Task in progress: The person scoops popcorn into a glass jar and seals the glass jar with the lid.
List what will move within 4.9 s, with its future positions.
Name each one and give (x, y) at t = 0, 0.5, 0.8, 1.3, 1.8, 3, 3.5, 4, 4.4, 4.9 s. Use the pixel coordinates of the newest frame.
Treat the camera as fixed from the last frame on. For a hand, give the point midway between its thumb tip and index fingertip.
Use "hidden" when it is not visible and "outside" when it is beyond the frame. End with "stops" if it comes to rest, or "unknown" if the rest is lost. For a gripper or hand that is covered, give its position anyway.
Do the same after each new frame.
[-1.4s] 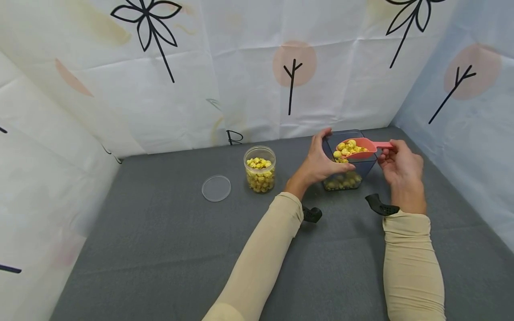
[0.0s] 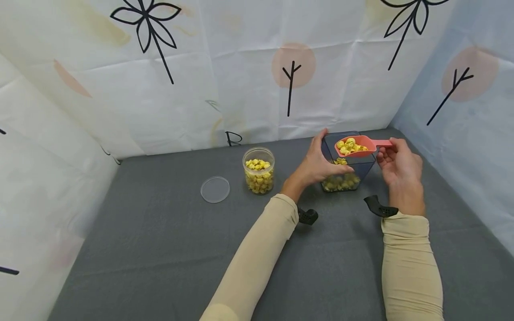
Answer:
pink plastic scoop: (363, 145) (362, 141) (357, 140) (347, 135) (328, 128) (286, 134) (284, 138) (282, 143) stops
scoopful of yellow popcorn: (350, 146) (349, 142) (343, 141) (334, 136) (315, 129) (276, 136) (274, 141) (273, 147) (273, 149) (264, 157)
left hand: (339, 147) (336, 145) (333, 141) (319, 131) (296, 127) (260, 142) (262, 148) (262, 152) stops
right hand: (390, 136) (393, 132) (388, 130) (379, 126) (359, 118) (315, 123) (312, 127) (309, 130) (307, 130) (305, 127)

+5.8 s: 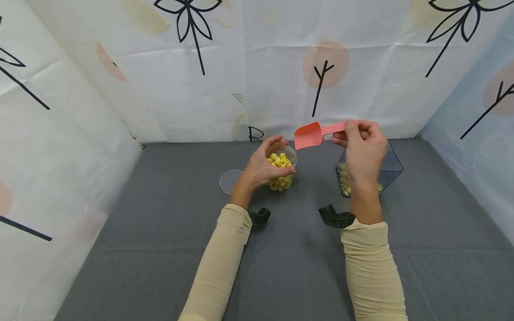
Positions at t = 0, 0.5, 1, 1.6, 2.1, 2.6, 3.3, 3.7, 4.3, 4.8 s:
pink plastic scoop: (315, 134) (364, 131) (385, 137) (370, 154) (361, 159) (369, 171) stops
left hand: (289, 152) (289, 154) (289, 155) (289, 155) (289, 155) (289, 154) (289, 152) (278, 142) (252, 145) (236, 151)
right hand: (349, 121) (403, 121) (423, 128) (392, 135) (376, 138) (384, 136) (365, 129) (330, 134) (291, 146) (284, 155)

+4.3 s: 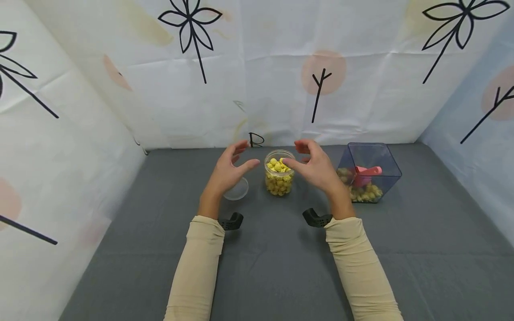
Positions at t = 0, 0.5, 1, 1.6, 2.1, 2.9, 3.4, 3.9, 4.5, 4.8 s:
clear round jar lid: (236, 188) (236, 188) (236, 188) (231, 189) (231, 188) (238, 168) (243, 167) (244, 168) (253, 157) (258, 156)
left hand: (251, 151) (236, 156) (233, 170) (233, 181) (234, 182) (240, 161) (246, 159) (247, 157) (256, 151) (263, 151)
right hand: (289, 151) (283, 160) (276, 168) stops

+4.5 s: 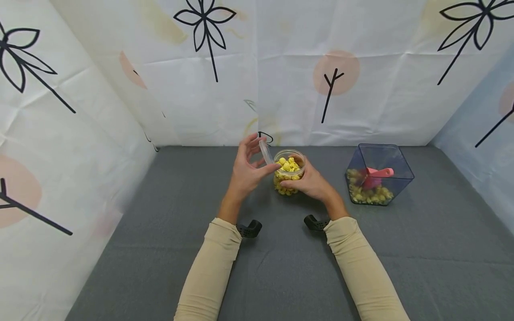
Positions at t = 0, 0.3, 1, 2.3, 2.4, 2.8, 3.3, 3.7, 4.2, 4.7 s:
clear round jar lid: (266, 153) (271, 152) (285, 156) (289, 160) stops
left hand: (266, 149) (273, 149) (288, 154) (290, 156) (290, 156) (291, 154) (291, 155) (289, 156) stops

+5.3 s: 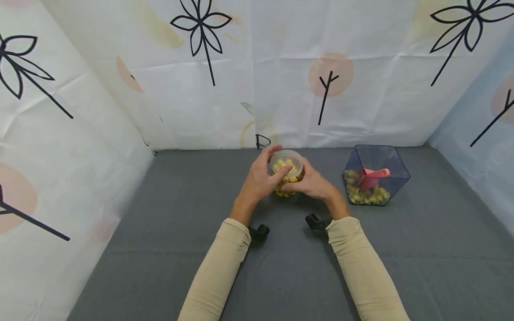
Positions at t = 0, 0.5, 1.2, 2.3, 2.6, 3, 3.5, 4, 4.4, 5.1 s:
left hand: (283, 155) (283, 163) (288, 174) stops
right hand: (285, 170) (296, 154) (285, 159) (287, 158) (292, 157) (287, 159) (295, 156) (286, 159) (291, 158) (291, 157)

